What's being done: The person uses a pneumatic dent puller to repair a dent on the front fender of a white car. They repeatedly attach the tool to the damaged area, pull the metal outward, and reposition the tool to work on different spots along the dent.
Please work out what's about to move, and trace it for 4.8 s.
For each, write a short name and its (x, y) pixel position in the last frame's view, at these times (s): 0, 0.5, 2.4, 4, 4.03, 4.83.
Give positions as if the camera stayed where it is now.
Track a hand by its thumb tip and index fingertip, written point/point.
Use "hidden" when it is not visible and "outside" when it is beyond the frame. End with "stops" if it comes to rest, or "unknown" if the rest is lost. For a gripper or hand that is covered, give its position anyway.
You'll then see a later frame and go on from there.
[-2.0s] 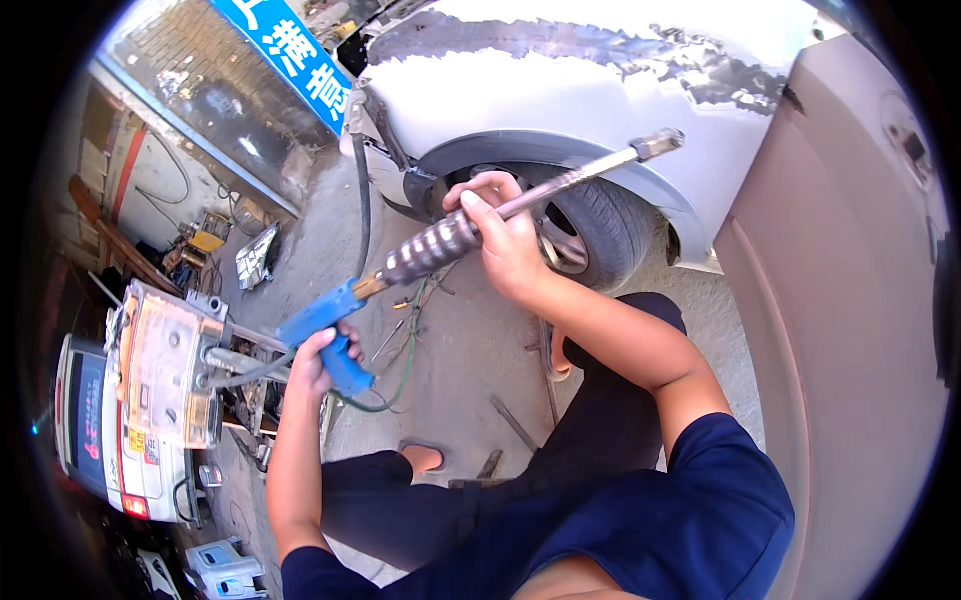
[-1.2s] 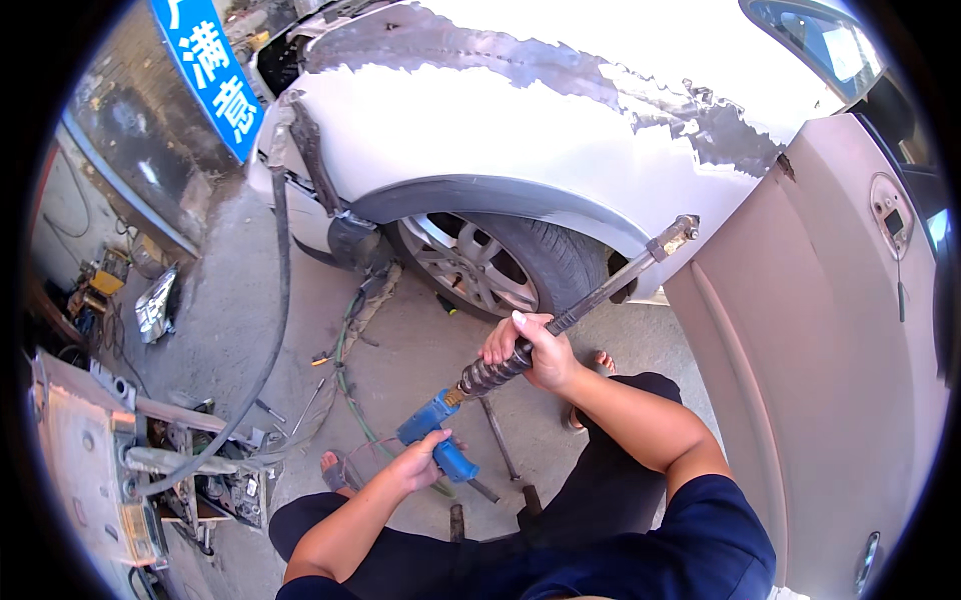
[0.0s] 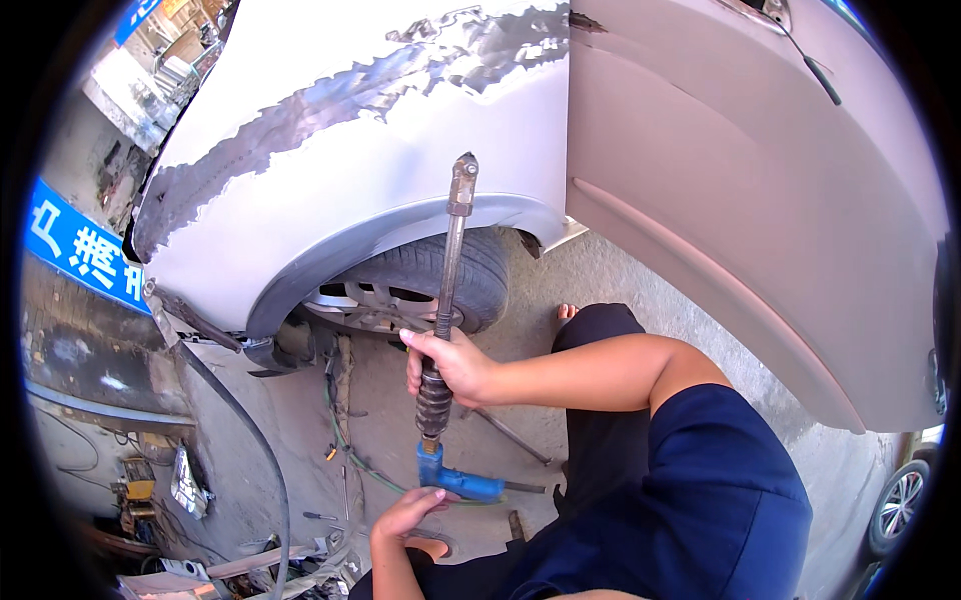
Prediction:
slide-hammer dent puller with blue grip: (441, 342) (436, 348) (447, 406) (435, 394) (434, 390) (502, 345)
left hand: (442, 491)/(456, 496) (376, 477)/(393, 478) (395, 470)/(394, 473) (452, 505)/(456, 499) (456, 503)/(461, 497) (420, 476)/(398, 470)
right hand: (406, 330)/(421, 369) (399, 338)/(414, 372) (399, 423)/(430, 453) (314, 294)/(333, 353) (316, 283)/(333, 343) (447, 122)/(397, 243)

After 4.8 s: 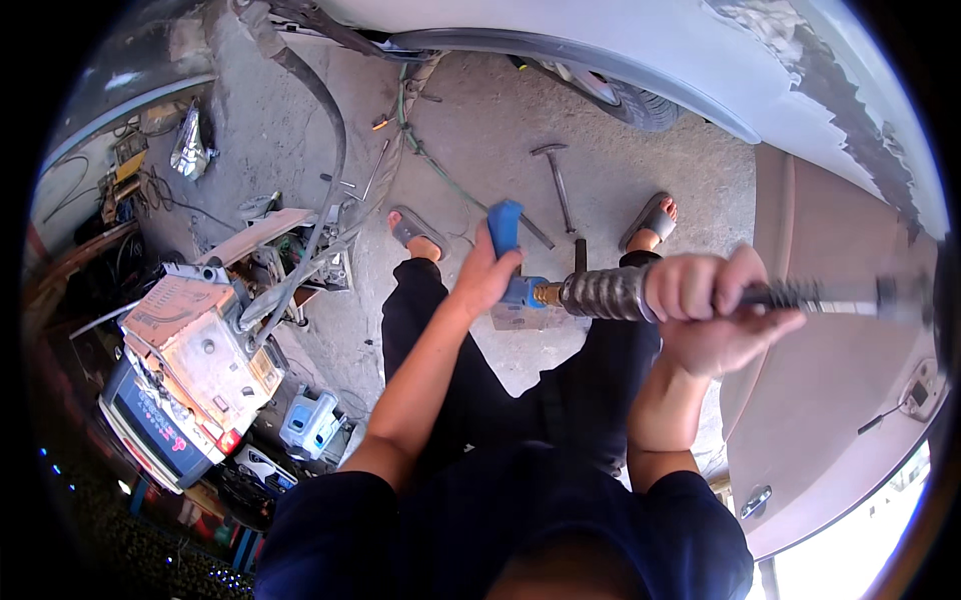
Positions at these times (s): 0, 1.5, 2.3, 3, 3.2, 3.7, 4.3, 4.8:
slide-hammer dent puller with blue grip: (683, 294) (579, 186) (577, 188) (570, 190) (568, 187) (588, 193) (586, 185) (587, 184)
left hand: (520, 250)/(490, 221) (489, 315)/(490, 306) (489, 318)/(486, 311) (483, 310)/(478, 301) (483, 311)/(484, 302) (502, 314)/(494, 300) stops
right hand: (808, 318)/(726, 300) (617, 140)/(573, 193) (604, 178)/(551, 181) (579, 191)/(546, 210) (629, 147)/(579, 221) (619, 168)/(578, 217) (619, 157)/(578, 211) (620, 158)/(576, 208)

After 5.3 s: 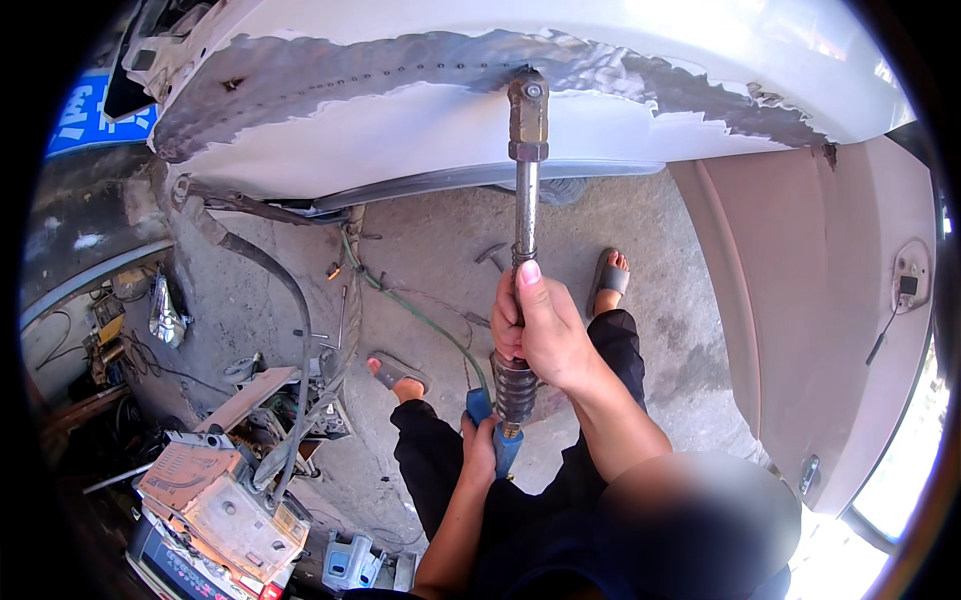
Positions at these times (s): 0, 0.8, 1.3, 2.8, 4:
slide-hammer dent puller with blue grip: (524, 280) (521, 284) (516, 280) (499, 281) (487, 279)
left hand: (491, 416)/(484, 407) (483, 409)/(483, 403) (479, 412)/(476, 404) (485, 401)/(484, 391) (504, 398)/(514, 392)
right hand: (531, 261)/(515, 319) (475, 278)/(491, 295) (525, 252)/(502, 314) (490, 265)/(503, 302) (506, 269)/(509, 296)

